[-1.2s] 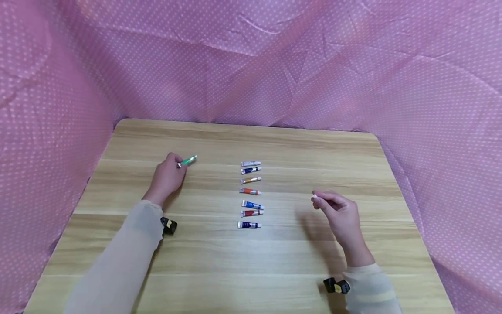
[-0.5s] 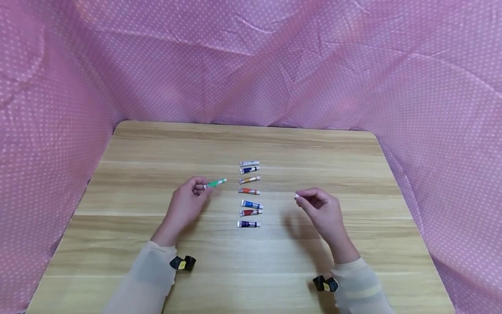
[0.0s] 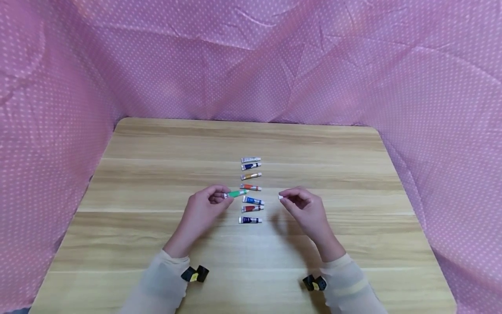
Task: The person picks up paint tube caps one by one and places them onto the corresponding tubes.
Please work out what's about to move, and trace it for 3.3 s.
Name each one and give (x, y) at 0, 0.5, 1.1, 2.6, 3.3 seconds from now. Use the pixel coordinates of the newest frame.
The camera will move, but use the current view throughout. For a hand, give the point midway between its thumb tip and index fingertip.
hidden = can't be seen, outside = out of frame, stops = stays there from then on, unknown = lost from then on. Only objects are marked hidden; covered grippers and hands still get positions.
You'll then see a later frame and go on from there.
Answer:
green paint tube: (235, 194) (256, 206) (257, 207) (260, 211) (259, 216)
small white tube cap: (281, 197) (271, 204) (270, 205) (272, 209) (271, 215)
left hand: (228, 196) (248, 208) (249, 209) (252, 213) (254, 218)
right hand: (277, 197) (267, 203) (267, 206) (269, 207) (270, 212)

